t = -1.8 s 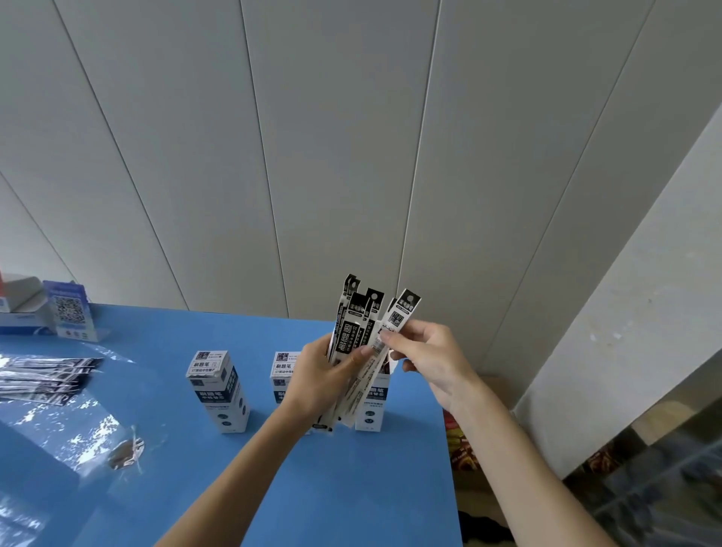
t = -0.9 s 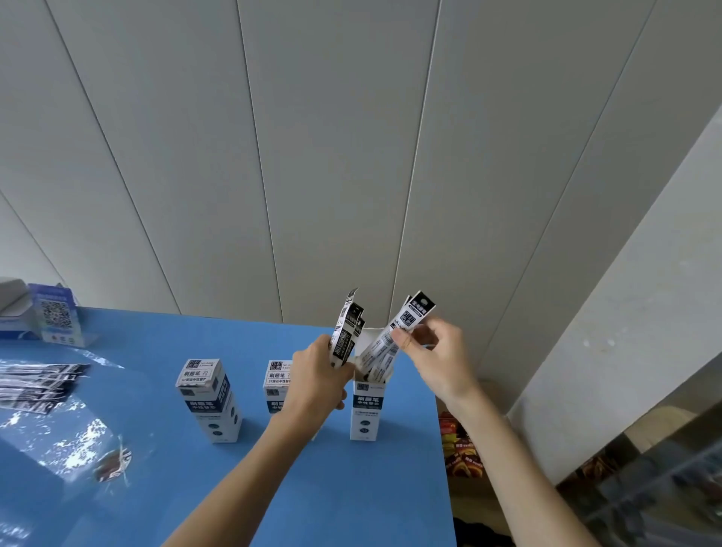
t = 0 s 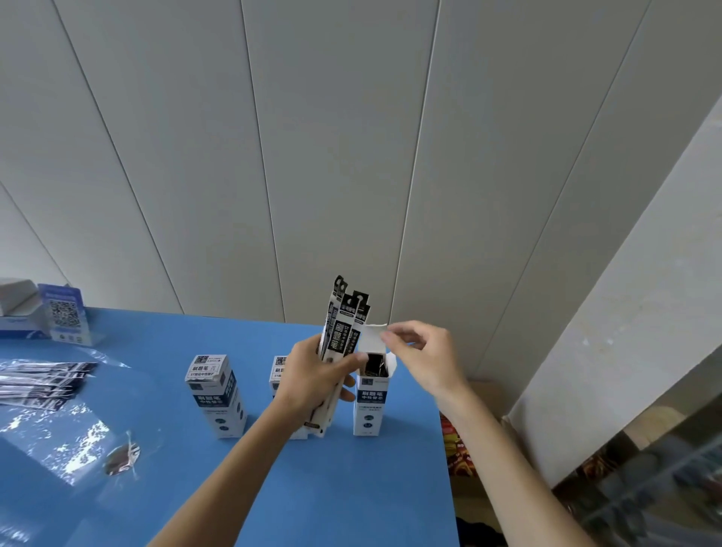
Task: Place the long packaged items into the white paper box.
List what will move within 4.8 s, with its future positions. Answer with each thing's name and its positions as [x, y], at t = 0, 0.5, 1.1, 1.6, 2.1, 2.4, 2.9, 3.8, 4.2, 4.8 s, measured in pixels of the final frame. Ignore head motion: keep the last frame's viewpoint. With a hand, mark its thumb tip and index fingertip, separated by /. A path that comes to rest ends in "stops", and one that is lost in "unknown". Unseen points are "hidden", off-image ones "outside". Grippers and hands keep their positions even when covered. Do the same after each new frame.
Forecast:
bunch of long black-and-white pen refill packets: [340, 342] [352, 356] [342, 325] [350, 334] [337, 330] [352, 343] [361, 348] [426, 314] [395, 331] hidden
left hand: [367, 354]/[358, 355] [371, 369]/[368, 370] [348, 345]/[343, 341] [354, 356]/[345, 356] [365, 345]/[355, 351] [381, 366]/[371, 367] [382, 371]/[375, 379] [372, 375]/[363, 326] [370, 373]/[364, 346] [367, 374]/[363, 345]
right hand: [381, 334]/[382, 332] [375, 348]/[376, 359] [437, 294]/[439, 294] [378, 343]/[385, 341] [366, 328]/[367, 327] [355, 331]/[355, 335] [354, 339]/[353, 341] [419, 307]/[454, 345] [392, 329]/[408, 358] [377, 352]/[370, 341]

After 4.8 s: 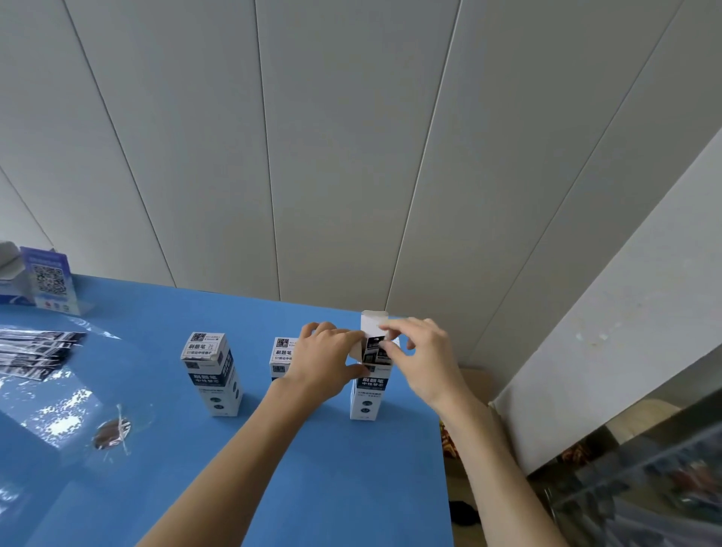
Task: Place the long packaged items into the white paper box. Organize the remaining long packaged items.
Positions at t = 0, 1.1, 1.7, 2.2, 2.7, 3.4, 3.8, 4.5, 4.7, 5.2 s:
bunch of long black-and-white pen refill packets: [36, 352] [36, 352] [36, 352] [36, 352] [36, 352] [36, 352] [36, 352] [36, 352] [36, 352] [26, 373]
left hand: [372, 361]/[367, 330] [352, 380]/[342, 349] outside outside outside outside outside outside outside outside/[1, 371]
right hand: [384, 339]/[377, 327] [393, 384]/[398, 357] outside/[340, 545] outside outside outside outside outside/[32, 420] [25, 404]/[59, 390] [59, 343]/[83, 326]

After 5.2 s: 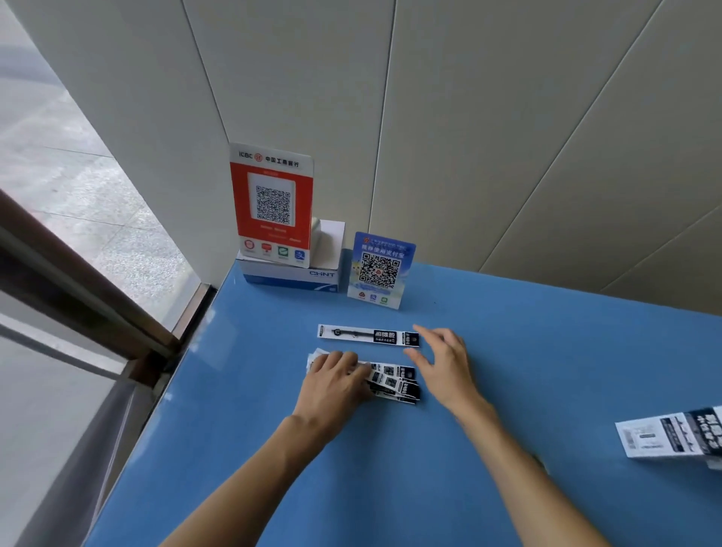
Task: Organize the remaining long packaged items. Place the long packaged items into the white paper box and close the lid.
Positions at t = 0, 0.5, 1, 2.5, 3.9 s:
bunch of long black-and-white pen refill packets: [365, 377] [364, 383] [356, 399] [501, 522] outside
left hand: [365, 402]/[362, 381] [360, 389]/[358, 383] [354, 402]/[353, 402] [485, 543]/[478, 546] outside
right hand: [409, 350]/[417, 327] [403, 350]/[403, 350] [392, 369]/[397, 347] outside outside

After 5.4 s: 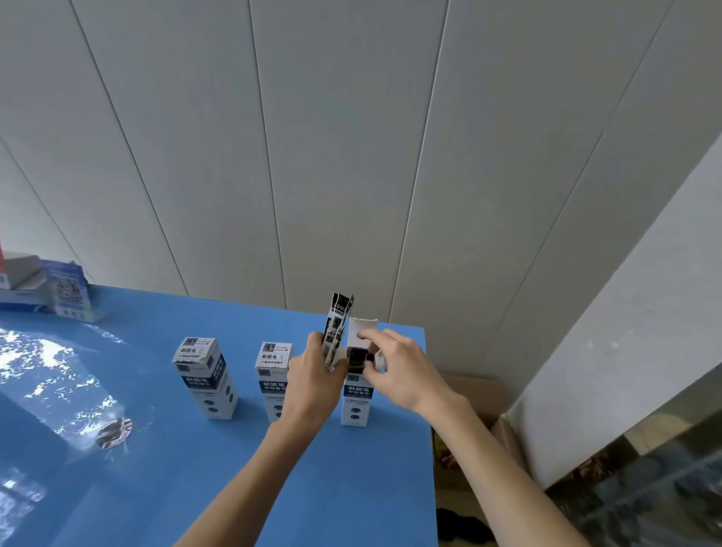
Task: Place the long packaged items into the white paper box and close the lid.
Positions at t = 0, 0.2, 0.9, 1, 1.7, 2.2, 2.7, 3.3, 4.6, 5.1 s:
bunch of long black-and-white pen refill packets: [335, 330] [333, 330] [357, 337] [360, 339] [338, 330] [332, 326] [333, 331] [331, 332] [333, 332] [328, 326]
left hand: [343, 354]/[333, 350] [342, 355]/[330, 354] [381, 368]/[360, 352] [384, 369]/[362, 357] [338, 340]/[332, 363] [344, 340]/[326, 347] [341, 346]/[330, 347] [339, 347]/[327, 348] [339, 349]/[329, 349] [341, 343]/[326, 344]
right hand: [366, 358]/[357, 335] [368, 359]/[354, 357] [356, 330]/[361, 338] [360, 332]/[363, 340] [389, 324]/[394, 327] [401, 299]/[402, 300] [372, 328]/[371, 326] [362, 356]/[358, 354] [367, 367]/[363, 368] [363, 347]/[360, 346]

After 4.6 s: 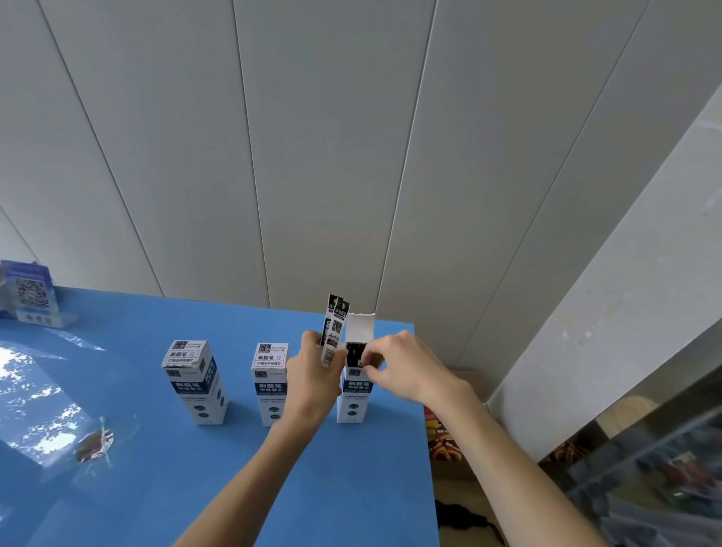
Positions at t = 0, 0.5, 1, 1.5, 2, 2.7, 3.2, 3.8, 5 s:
bunch of long black-and-white pen refill packets: [333, 329] [329, 324] [370, 327] [410, 307] [388, 322] [379, 326] [361, 344] hidden hidden
left hand: [340, 346]/[329, 346] [343, 340]/[327, 342] [377, 361]/[360, 341] [368, 366]/[353, 314] [359, 361]/[352, 325] [355, 362]/[350, 329] [359, 363]/[354, 337] [357, 366]/[353, 333] [354, 366]/[356, 334]
right hand: [369, 364]/[364, 365] [365, 344]/[362, 343] [370, 318]/[377, 329] [424, 289]/[420, 297] [400, 301]/[396, 309] [385, 310]/[383, 312] [366, 345]/[353, 338] [366, 358]/[357, 344] [373, 342]/[384, 343]

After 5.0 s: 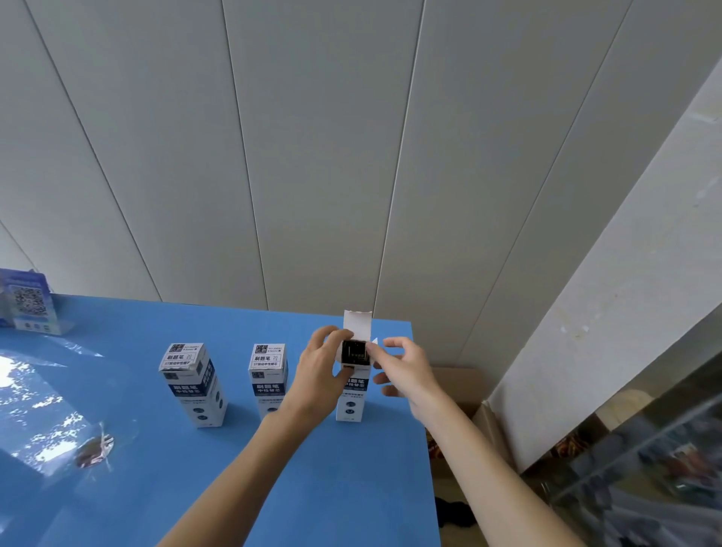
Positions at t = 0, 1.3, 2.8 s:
left hand: [350, 365]/[351, 333] [344, 363]/[351, 350] [341, 368]/[349, 358]
right hand: [368, 341]/[380, 341] [359, 343]/[366, 346] [361, 369]/[356, 355]

